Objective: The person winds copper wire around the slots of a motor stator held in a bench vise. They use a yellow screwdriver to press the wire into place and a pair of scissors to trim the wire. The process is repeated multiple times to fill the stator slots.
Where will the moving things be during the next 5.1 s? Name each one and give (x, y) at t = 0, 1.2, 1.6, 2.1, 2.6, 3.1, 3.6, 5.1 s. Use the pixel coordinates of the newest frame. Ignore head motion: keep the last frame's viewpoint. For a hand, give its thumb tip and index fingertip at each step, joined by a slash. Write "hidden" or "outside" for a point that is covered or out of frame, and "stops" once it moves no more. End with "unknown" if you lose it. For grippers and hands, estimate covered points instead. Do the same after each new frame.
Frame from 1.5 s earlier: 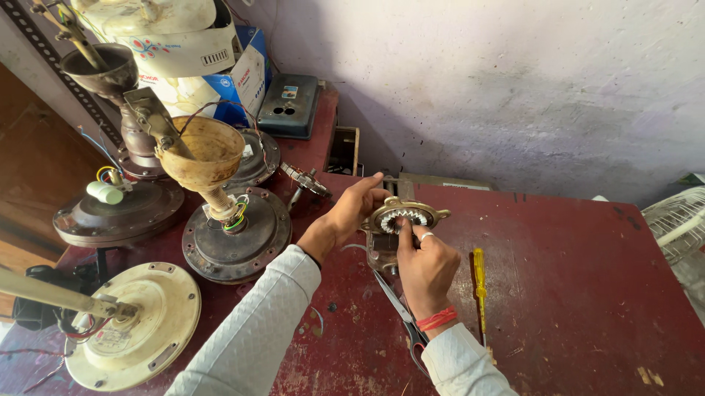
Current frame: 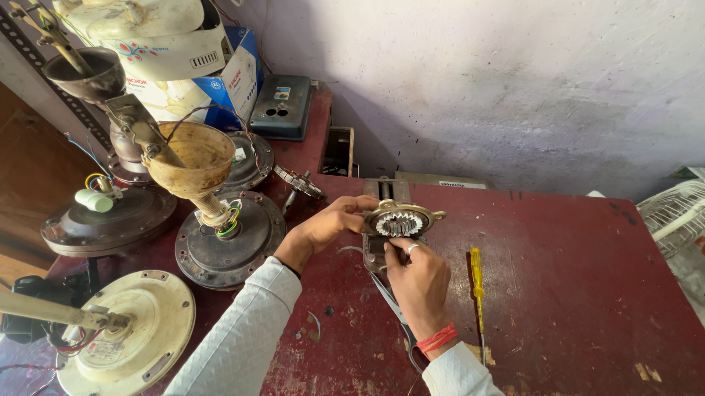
thin copper wire: (391, 240) (403, 248) (410, 256) (415, 266) (413, 267) (413, 274) (414, 276) hidden
left hand: (362, 230)/(387, 211) (388, 252)/(388, 214) (389, 245)/(389, 216) (389, 246)/(391, 221) (394, 242)/(391, 220) (392, 247)/(390, 216) (397, 242)/(395, 214) (396, 240)/(393, 220)
right hand: (388, 248)/(391, 242) (402, 256)/(404, 255) (415, 274)/(414, 274) (426, 293)/(426, 292) (421, 296)/(422, 296) (420, 306)/(420, 304) (420, 304)/(422, 302) outside

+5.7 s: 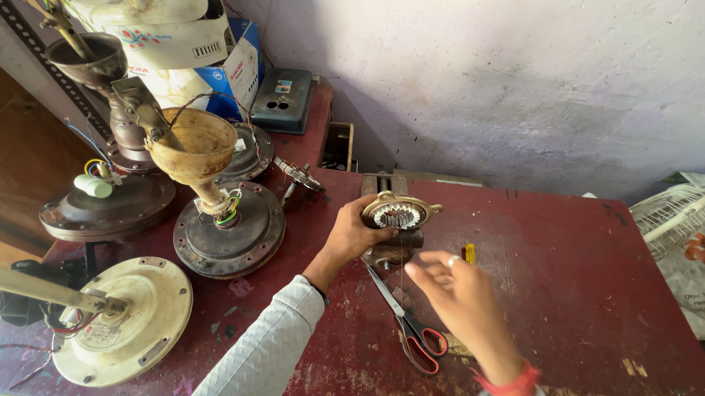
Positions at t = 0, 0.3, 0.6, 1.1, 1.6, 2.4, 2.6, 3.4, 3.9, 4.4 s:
thin copper wire: (402, 271) (400, 249) (407, 255) (403, 315) (406, 277) (401, 217) (404, 216) (389, 236) stops
left hand: (395, 233)/(388, 202) (395, 234)/(392, 206) (395, 235)/(393, 207) (365, 241)/(355, 203) (393, 278)/(400, 263) (379, 177)/(395, 213) (385, 185)/(394, 218) (379, 196)/(395, 205) (366, 215)/(395, 207) (371, 229)/(391, 209)
right hand: (411, 269)/(423, 258) (399, 251)/(400, 250) (411, 278)/(413, 284) (408, 346)/(409, 339) (418, 284)/(424, 289) (400, 219)/(402, 220) (405, 221)/(407, 223) (385, 243)/(389, 240) stops

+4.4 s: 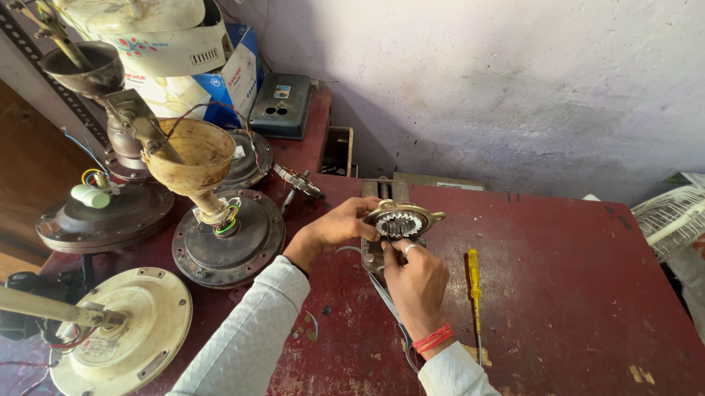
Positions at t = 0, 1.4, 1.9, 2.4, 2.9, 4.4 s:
thin copper wire: (389, 240) (401, 247) (410, 252) (413, 262) (415, 266) (403, 239)
left hand: (373, 237)/(393, 216) (390, 246)/(393, 218) (387, 242)/(389, 220) (393, 241)/(390, 218) stops
right hand: (386, 246)/(389, 249) (401, 252)/(405, 247) (411, 265)/(411, 267) (417, 281)/(419, 286) (426, 292)/(425, 297) (404, 240)/(408, 242)

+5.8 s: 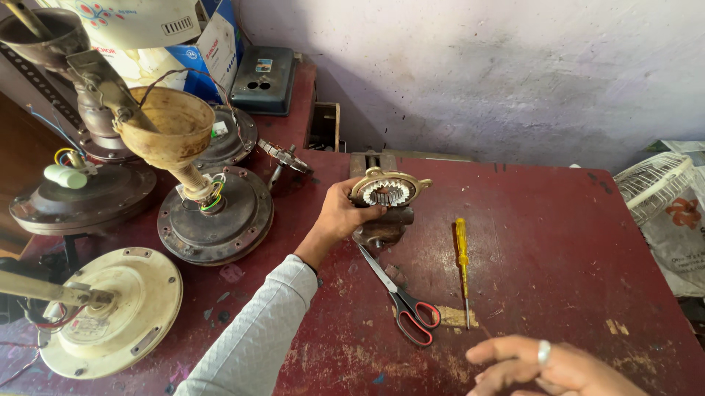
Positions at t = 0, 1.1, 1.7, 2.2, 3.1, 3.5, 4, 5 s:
thin copper wire: hidden (387, 223) (391, 251) (393, 213) (388, 193) (376, 202) (376, 206) (387, 214)
left hand: (383, 211)/(383, 187) (382, 212)/(380, 190) (388, 214)/(381, 188) (385, 215)/(381, 188) (367, 201)/(382, 201) (359, 190)/(384, 192) (341, 195)/(378, 182) (376, 213)/(379, 190)
right hand: (511, 391)/(484, 356) (388, 232)/(387, 233) (391, 303)/(396, 307) (401, 220)/(401, 216) (392, 199)/(395, 193) (375, 216)/(380, 209) (375, 218)/(379, 213) (387, 223)/(387, 228)

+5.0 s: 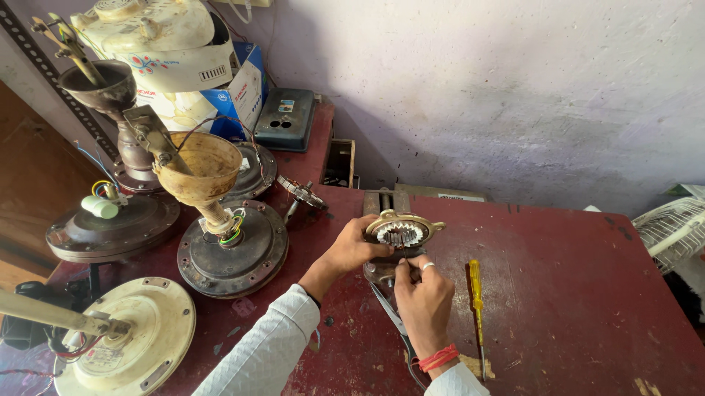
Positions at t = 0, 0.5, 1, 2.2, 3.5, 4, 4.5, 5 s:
yellow screwdriver: (477, 307) (477, 307) (477, 307) (477, 307) (450, 236) (463, 255) (510, 264) (467, 160)
thin copper wire: (403, 255) (412, 264) (414, 267) (414, 262) stops
right hand: (403, 263)/(403, 267) (416, 279)/(415, 283) (422, 290)/(422, 297) (480, 334)/(505, 325) (423, 239)/(430, 244) (429, 251)/(438, 250) (476, 251)/(484, 245) (445, 177)/(443, 179)

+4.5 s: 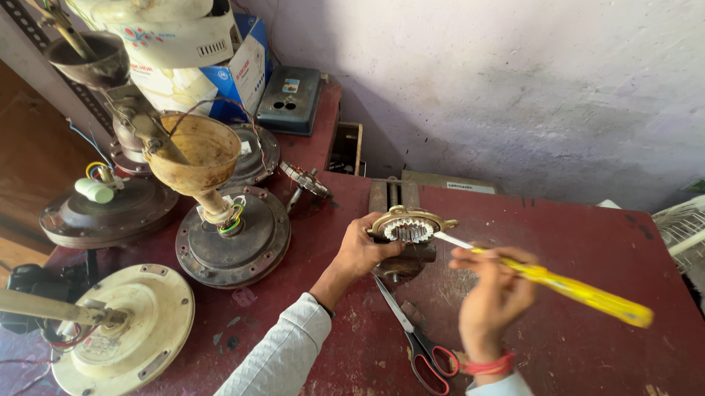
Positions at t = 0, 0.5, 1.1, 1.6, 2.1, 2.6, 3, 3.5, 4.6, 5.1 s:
yellow screwdriver: (529, 272) (486, 157) (448, 149) (434, 151) (412, 151) (438, 154) (454, 175) (435, 145) (407, 148) (365, 167)
right hand: (491, 254)/(500, 249) (461, 172)/(458, 174) (425, 175)/(431, 173) (416, 181)/(424, 178) (403, 180)/(406, 172) (420, 178)/(426, 180) (435, 187)/(439, 191) (419, 173)/(425, 170) (400, 180)/(404, 172) (377, 192)/(382, 184)

